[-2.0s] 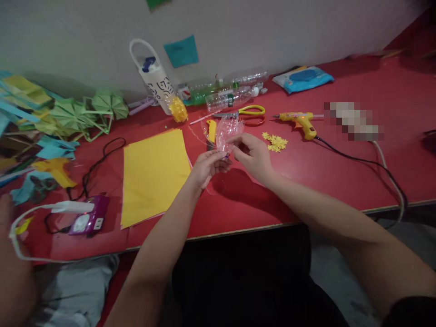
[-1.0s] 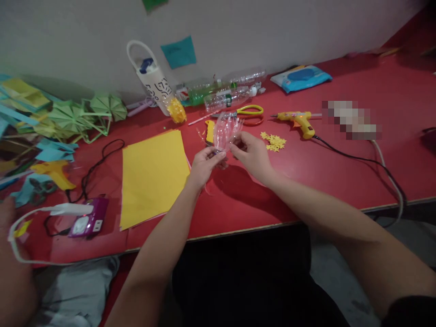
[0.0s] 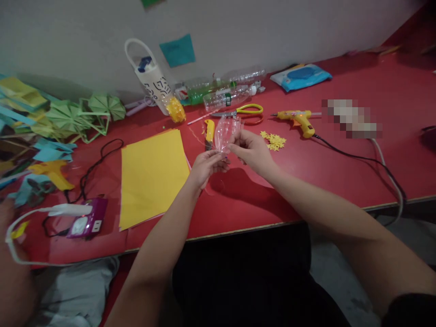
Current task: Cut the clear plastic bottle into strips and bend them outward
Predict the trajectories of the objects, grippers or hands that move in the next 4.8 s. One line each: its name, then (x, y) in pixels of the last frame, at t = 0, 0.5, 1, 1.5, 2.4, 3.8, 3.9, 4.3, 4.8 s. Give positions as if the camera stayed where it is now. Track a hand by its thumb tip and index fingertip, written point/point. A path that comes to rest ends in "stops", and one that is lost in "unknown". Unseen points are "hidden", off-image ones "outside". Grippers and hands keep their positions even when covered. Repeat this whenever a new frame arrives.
right hand: (228, 145)/(232, 147) (230, 149)/(228, 149) (229, 148)/(228, 150) (225, 152)/(224, 153) (229, 148)/(225, 147) (228, 146)/(231, 147) (227, 147)/(229, 148) (224, 151)/(226, 154) (225, 150)/(226, 153)

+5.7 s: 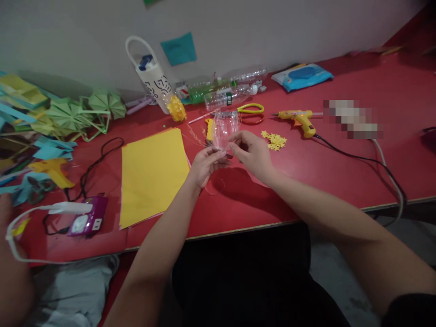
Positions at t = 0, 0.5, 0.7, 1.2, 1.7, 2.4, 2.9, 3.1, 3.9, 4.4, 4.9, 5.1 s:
right hand: (230, 145)/(228, 144) (229, 145)/(229, 144) (228, 146)/(231, 148) (224, 150)/(225, 153) (225, 149)/(227, 153) (230, 145)/(226, 144) (227, 148)/(228, 148) (225, 150)/(228, 151) (224, 152)/(224, 154) (229, 146)/(226, 145) (228, 147)/(224, 141) (230, 147)/(223, 137)

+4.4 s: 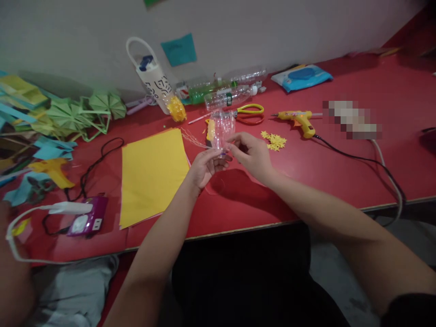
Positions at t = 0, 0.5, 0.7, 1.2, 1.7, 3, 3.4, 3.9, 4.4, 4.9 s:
right hand: (229, 146)/(226, 145) (228, 147)/(224, 141) (230, 147)/(223, 137) (231, 146)/(224, 131) (230, 145)/(225, 135) (224, 152)/(225, 154) (224, 153)/(223, 153) (230, 147)/(225, 144) (229, 147)/(222, 136) (231, 148)/(225, 143)

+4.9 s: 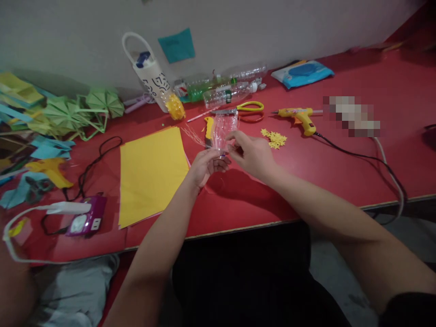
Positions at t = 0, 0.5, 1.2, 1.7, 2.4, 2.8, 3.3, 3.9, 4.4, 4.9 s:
clear plastic bottle top cut into strips: (223, 134) (222, 134) (218, 132) (212, 130) (219, 125) (218, 126) (221, 127) (224, 133) (226, 134) (229, 134)
left hand: (223, 152)/(226, 155) (222, 150)/(224, 154) (217, 146)/(222, 150) (211, 144)/(220, 144) (221, 151)/(222, 142) (221, 150)/(223, 146) (220, 148)/(221, 147) (223, 150)/(223, 148) (223, 152)/(224, 152) (223, 152)/(226, 153)
right hand: (231, 146)/(224, 141) (231, 147)/(227, 144) (225, 152)/(224, 151) (229, 147)/(228, 144) (226, 153)/(220, 154) (224, 155)/(217, 155) (229, 148)/(219, 144) (228, 145)/(223, 138) (228, 146)/(222, 136) (230, 142)/(229, 144)

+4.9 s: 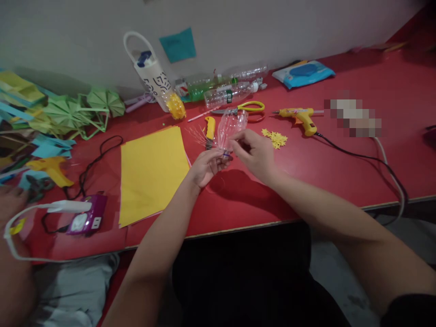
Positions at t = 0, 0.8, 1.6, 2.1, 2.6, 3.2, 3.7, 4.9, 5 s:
left hand: (224, 152)/(227, 153) (222, 149)/(223, 152) (221, 150)/(222, 151) (221, 150)/(223, 150) (222, 151)/(223, 152) (217, 149)/(216, 150) (222, 151)/(221, 151) stops
right hand: (231, 142)/(230, 143) (225, 151)/(224, 150) (225, 153)/(221, 152) (229, 145)/(226, 140) (228, 147)/(227, 144) (224, 155)/(224, 159) (224, 154)/(219, 153) (226, 148)/(227, 149) (225, 148)/(224, 150)

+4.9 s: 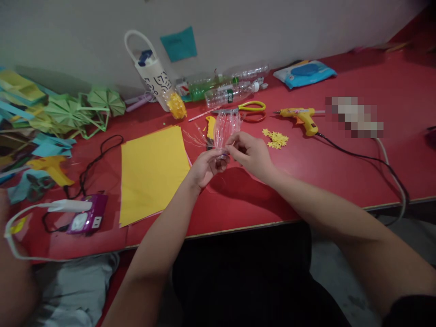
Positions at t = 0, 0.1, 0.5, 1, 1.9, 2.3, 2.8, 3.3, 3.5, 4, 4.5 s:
clear plastic bottle top cut into strips: (225, 134) (224, 133) (221, 131) (223, 131) (225, 131) (225, 132) (226, 133) (225, 133) (225, 133) (221, 133) (219, 128)
right hand: (227, 147)/(228, 149) (226, 148)/(225, 150) (222, 154)/(221, 156) (226, 151)/(222, 151) (224, 153)/(220, 151) (229, 145)/(225, 143) (230, 146)/(224, 137) (231, 147)/(224, 140) (230, 147)/(228, 146) (231, 145)/(229, 145) (225, 152)/(224, 152)

